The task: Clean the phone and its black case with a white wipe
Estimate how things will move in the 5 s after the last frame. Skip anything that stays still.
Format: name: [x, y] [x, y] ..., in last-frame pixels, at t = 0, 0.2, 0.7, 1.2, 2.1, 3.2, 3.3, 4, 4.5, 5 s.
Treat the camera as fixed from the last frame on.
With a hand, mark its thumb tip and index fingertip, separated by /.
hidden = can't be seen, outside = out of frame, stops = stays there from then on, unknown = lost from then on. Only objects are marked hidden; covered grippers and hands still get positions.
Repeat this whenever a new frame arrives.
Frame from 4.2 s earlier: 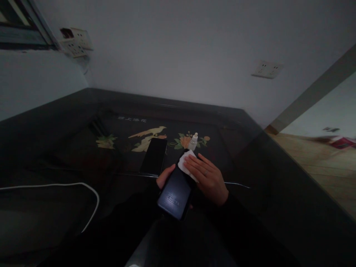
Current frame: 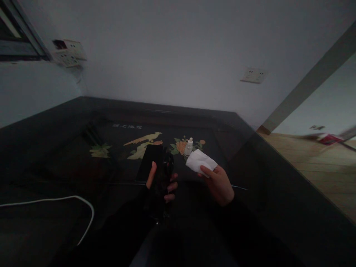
black phone case: [161, 182] [166, 186] [171, 188] [170, 186] [167, 185] [170, 185] [169, 186] [167, 184] stops
white wipe: [200, 162] [199, 162] [172, 199] [174, 193] [179, 184] [173, 187] [170, 191] [169, 199] [169, 196] [167, 196]
left hand: [156, 162]/[173, 172] [158, 162]/[175, 165] [162, 166]/[183, 170] [158, 163]/[181, 166] [157, 161]/[178, 161] [160, 164]/[178, 164] [160, 164]/[180, 166] [157, 162]/[179, 164] [157, 162]/[175, 160] [157, 162]/[178, 163]
right hand: [201, 165]/[200, 160] [199, 167]/[198, 160] [178, 203]/[170, 199] [177, 204]/[165, 195] [185, 185]/[179, 180] [185, 191]/[174, 185] [180, 199]/[169, 194] [178, 206]/[164, 203] [180, 202]/[164, 188] [179, 195]/[167, 185]

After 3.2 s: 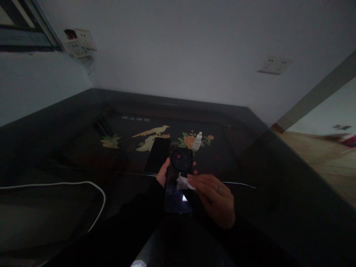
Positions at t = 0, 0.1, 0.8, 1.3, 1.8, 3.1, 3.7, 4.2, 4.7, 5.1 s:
black phone case: [180, 179] [179, 180] [177, 178] [177, 176] [177, 175] [175, 173] [174, 172] [179, 177] [183, 182] [176, 172]
white wipe: [186, 182] [183, 186] [181, 194] [180, 191] [179, 190] [180, 196] [172, 198] [172, 190] [177, 179] [178, 197]
left hand: [170, 158]/[188, 158] [171, 158]/[190, 160] [167, 155]/[190, 158] [168, 155]/[186, 154] [167, 155]/[189, 157] [165, 152]/[184, 154] [164, 153]/[184, 154] [169, 156]/[189, 158] [175, 163]/[190, 163] [164, 153]/[184, 152]
right hand: [198, 186]/[187, 180] [193, 194]/[182, 189] [190, 201]/[176, 197] [191, 198]/[176, 183] [191, 191]/[178, 180] [186, 202]/[173, 196] [182, 204]/[169, 194] [182, 200]/[169, 187] [185, 190]/[173, 176] [187, 204]/[172, 194]

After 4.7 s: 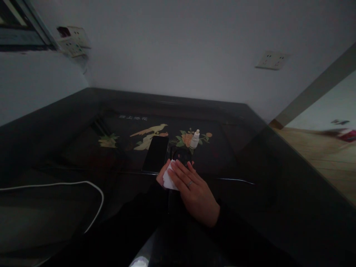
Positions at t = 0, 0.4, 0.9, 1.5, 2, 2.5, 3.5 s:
black phone case: [179, 179] [171, 169] [175, 170] [171, 169] [172, 166] [173, 167] [167, 164]
white wipe: [172, 176] [172, 193] [175, 183] [179, 190] [168, 201] [166, 198] [181, 185]
left hand: [170, 161]/[186, 161] [159, 151]/[179, 149] [162, 152]/[185, 153] [161, 151]/[180, 148] [160, 148]/[180, 147] [161, 149]/[180, 147] [153, 146]/[175, 142]
right hand: [180, 187]/[167, 173] [181, 200]/[167, 190] [183, 195]/[170, 184] [184, 202]/[170, 189] [177, 209]/[163, 198] [176, 205]/[163, 194] [190, 196]/[174, 186]

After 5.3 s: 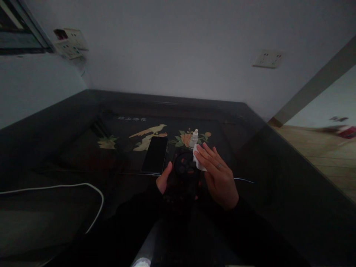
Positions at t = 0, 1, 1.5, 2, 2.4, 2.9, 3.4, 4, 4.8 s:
black phone case: [184, 182] [183, 194] [185, 192] [186, 191] [187, 191] [183, 174] [183, 173] [171, 164] [169, 163]
white wipe: [200, 158] [194, 164] [198, 163] [191, 165] [193, 162] [178, 176] [179, 179] [178, 196] [187, 188]
left hand: [171, 162]/[194, 172] [179, 160]/[193, 160] unknown
right hand: [209, 168]/[194, 152] [206, 173]/[190, 163] [207, 172]/[190, 160] [201, 175]/[184, 165] [203, 173]/[188, 161] [186, 187]/[170, 177] [187, 192]/[170, 183] [192, 199]/[174, 190] [197, 194]/[179, 184]

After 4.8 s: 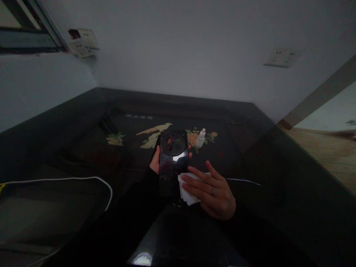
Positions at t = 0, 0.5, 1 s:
black phone case: [174, 163] [178, 167] [184, 172]
white wipe: [190, 188] [183, 194] [188, 181]
left hand: [162, 145]/[185, 144] [165, 148]/[189, 149] [173, 155]/[191, 156]
right hand: [200, 194]/[183, 184] [196, 200]/[180, 191] [198, 188]/[182, 177]

